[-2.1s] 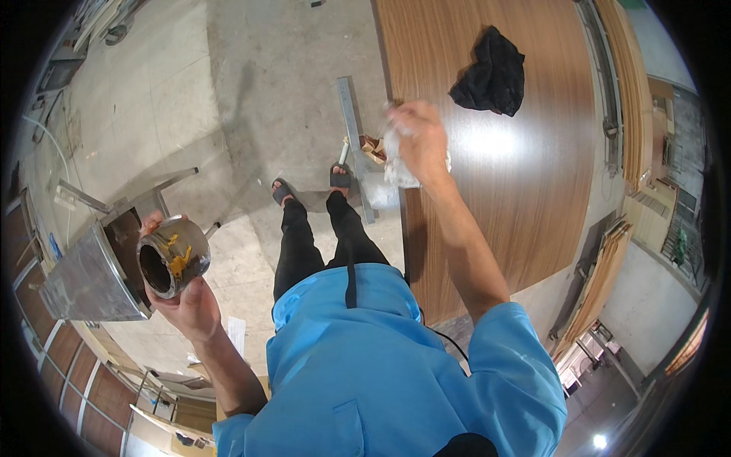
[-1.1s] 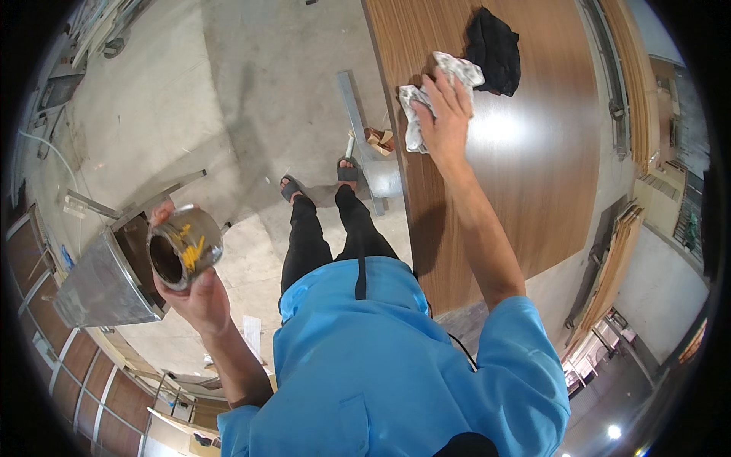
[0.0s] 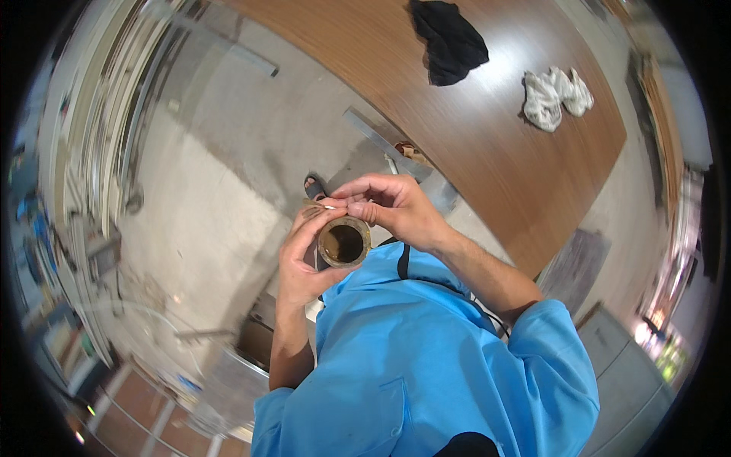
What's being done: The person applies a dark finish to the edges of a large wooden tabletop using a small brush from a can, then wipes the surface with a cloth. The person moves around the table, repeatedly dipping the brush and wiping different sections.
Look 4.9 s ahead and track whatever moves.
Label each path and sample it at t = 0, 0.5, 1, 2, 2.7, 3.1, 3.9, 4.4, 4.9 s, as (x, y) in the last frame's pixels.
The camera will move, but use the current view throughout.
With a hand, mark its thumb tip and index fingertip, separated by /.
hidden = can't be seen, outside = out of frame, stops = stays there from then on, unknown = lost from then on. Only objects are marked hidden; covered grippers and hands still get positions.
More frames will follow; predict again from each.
small jar of dark finish: (343, 241) (166, 89) (148, 81) (141, 47) (184, 64) (190, 69) (177, 58) (169, 55) (162, 55)
small white-handled brush: (322, 206) (250, 36) (145, 81) (143, 52) (355, 94) (377, 100) (369, 81) (360, 72) (349, 66)
left hand: (364, 262)/(343, 204) (166, 125)/(181, 52) (146, 119)/(156, 44) (132, 81)/(147, 18) (176, 95)/(198, 32) (180, 108)/(204, 36) (169, 95)/(191, 25) (162, 88)/(180, 23) (161, 86)/(174, 24)
right hand: (346, 198)/(330, 185) (253, 54)/(247, 60) (156, 120)/(141, 91) (139, 66)/(146, 61) (346, 107)/(353, 107) (372, 105)/(378, 106) (358, 84)/(363, 87) (349, 79)/(352, 82) (342, 76)/(348, 79)

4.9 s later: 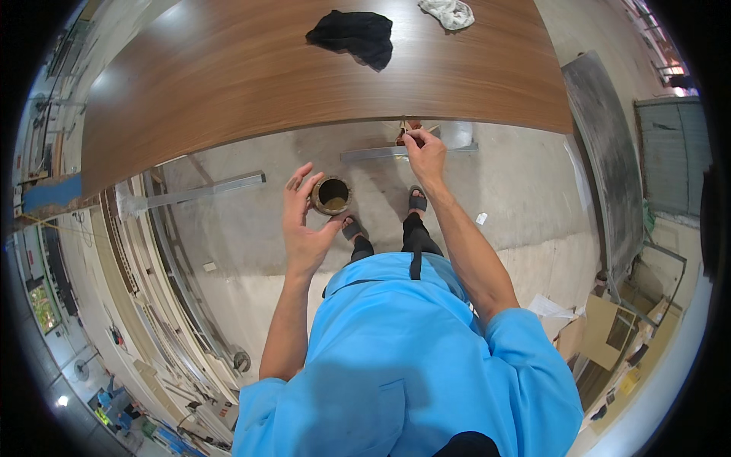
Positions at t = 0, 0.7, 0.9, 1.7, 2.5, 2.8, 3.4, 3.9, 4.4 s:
small jar of dark finish: (331, 195) (370, 184) (375, 183) (407, 181) (392, 183) (381, 187) (342, 199) (304, 202) (376, 185)
small white-handled brush: (404, 129) (441, 128) (453, 131) (503, 131) (470, 126) (464, 128) (426, 123) (407, 134) (493, 128)
left hand: (345, 213)/(324, 174) (383, 203)/(366, 161) (386, 202)/(371, 160) (417, 200)/(405, 158) (403, 203)/(387, 161) (394, 207)/(377, 165) (357, 217)/(333, 176) (323, 220)/(296, 183) (390, 204)/(372, 162)
right hand: (408, 137)/(409, 136) (448, 133)/(448, 132) (457, 134)/(456, 134) (501, 137)/(501, 135) (480, 135)/(478, 132) (466, 133)/(466, 132) (427, 133)/(427, 132) (409, 136)/(409, 134) (493, 133)/(493, 131)

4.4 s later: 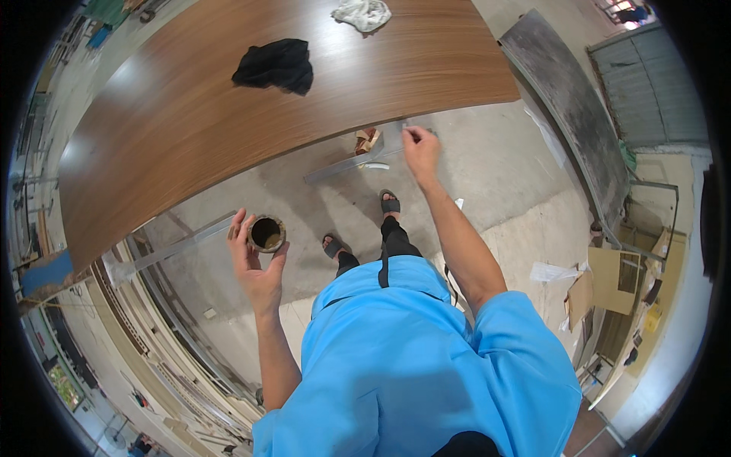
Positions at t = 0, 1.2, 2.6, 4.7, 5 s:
small jar of dark finish: (266, 233) (184, 279) (280, 266) (316, 137) (292, 196)
small white-handled brush: (404, 125) (153, 255) (237, 276) (253, 151) (248, 217)
black cloth: (275, 65) (275, 65) (552, 108) (520, 28) (347, 42)
left hand: (287, 245)/(255, 214) (201, 299)/(170, 258) (306, 270)/(256, 256) (352, 148)/(283, 129) (324, 192)/(267, 188)
right hand: (405, 130)/(406, 128) (151, 248)/(159, 247) (564, 108)/(564, 96) (527, 9)/(529, 5) (346, 40)/(344, 29)

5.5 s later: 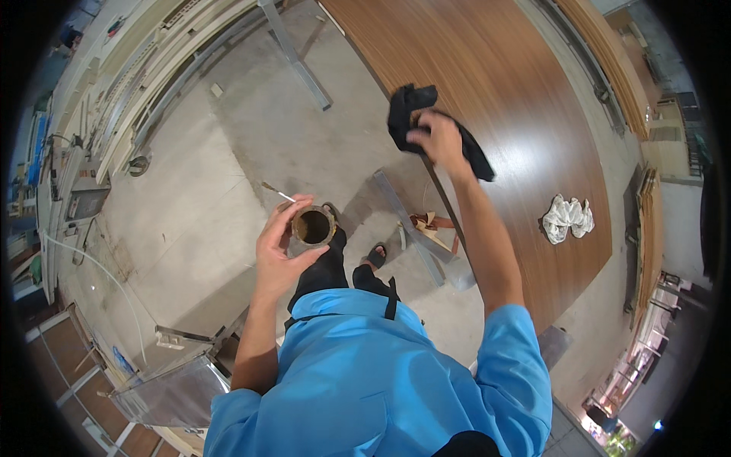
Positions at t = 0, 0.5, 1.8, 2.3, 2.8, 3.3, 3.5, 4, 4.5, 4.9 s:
small jar of dark finish: (313, 226) (298, 204) (295, 269) (289, 310) (270, 327) (277, 322) (269, 323) (290, 330) (270, 362) (200, 400)
small white-handled brush: (279, 192) (259, 161) (254, 251) (249, 296) (231, 314) (239, 310) (232, 312) (254, 320) (225, 345) (156, 382)
black cloth: (425, 120) (538, 147) (489, 152) (486, 154) (482, 155) (481, 153) (479, 152) (482, 167) (499, 157) (470, 136)
left hand: (323, 256)/(306, 211) (308, 234)/(292, 175) (316, 282)/(282, 248) (309, 318)/(274, 289) (292, 337)/(257, 309) (296, 332)/(263, 307) (287, 332)/(254, 308) (306, 336)/(274, 313) (293, 370)/(246, 338) (227, 409)/(169, 377)
right hand: (419, 133)/(428, 121) (539, 167)/(547, 159) (399, 172)/(397, 164) (392, 190)/(391, 185) (378, 207)/(374, 202) (379, 208)/(376, 204) (368, 205)/(365, 202) (376, 220)/(375, 216) (389, 179)/(389, 170) (411, 113)/(421, 102)

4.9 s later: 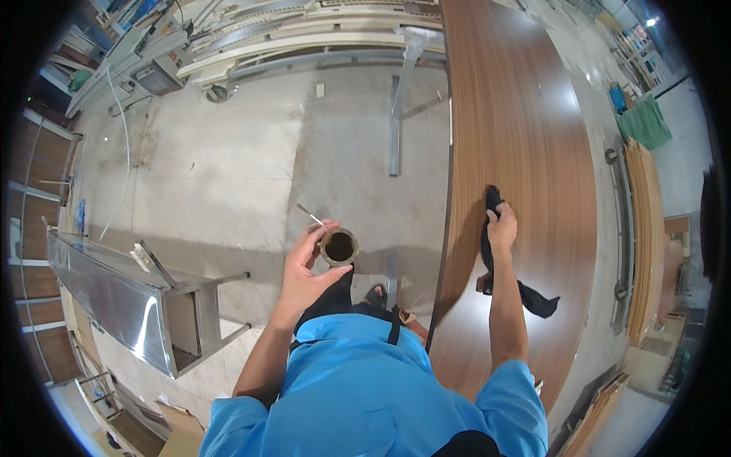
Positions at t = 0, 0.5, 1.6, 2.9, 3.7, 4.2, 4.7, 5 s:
small jar of dark finish: (339, 247) (334, 169) outside (261, 347) (203, 384) (191, 367) stops
small white-handled brush: (311, 215) (316, 148) outside (259, 376) (176, 389) (179, 374) (186, 377) hidden
black cloth: (493, 257) (420, 385) stops
left hand: (351, 264)/(337, 219) (329, 179)/(324, 155) outside (251, 346)/(250, 365) (202, 388)/(195, 395) (190, 372)/(187, 379) (217, 388)/(221, 399) (298, 380)/(300, 376)
right hand: (491, 210)/(498, 208) (468, 180)/(484, 180) outside (249, 373)/(255, 373) (179, 387)/(179, 386) (179, 374)/(178, 372) (184, 376)/(182, 375) (182, 402)/(183, 402)

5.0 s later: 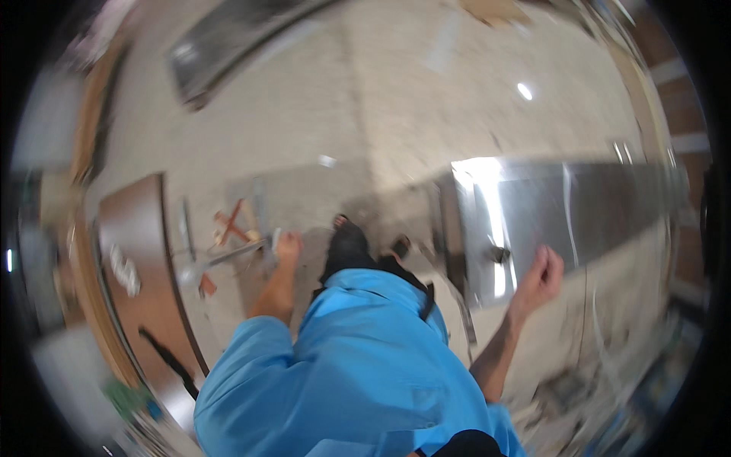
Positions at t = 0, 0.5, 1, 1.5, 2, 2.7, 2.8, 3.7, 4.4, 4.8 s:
white rag: (123, 271) (123, 271) (123, 271) (158, 285) (127, 237) (92, 200) (94, 212) (110, 341) (157, 357) (156, 372)
small flat metal blade: (176, 413) (176, 413) (176, 413) (176, 413) (176, 413) (176, 413) (176, 413) (176, 413) (176, 413) (175, 390)
left hand: (298, 232)/(296, 238) (204, 216)/(199, 208) (145, 237)/(147, 252) (122, 254)/(128, 274) (106, 212)/(107, 220) (97, 204)/(96, 204) (97, 218)/(98, 218) (116, 341)/(120, 348) (177, 382)/(180, 385) (173, 387)/(176, 389)
right hand: (539, 244)/(537, 241) (385, 106)/(388, 116) (363, 69)/(366, 72) (193, 13)/(195, 14) (163, 35)/(165, 33) (70, 168)/(72, 167) (71, 182)/(73, 180) (95, 339)/(97, 338) (137, 334)/(138, 332) (164, 379)/(165, 377)

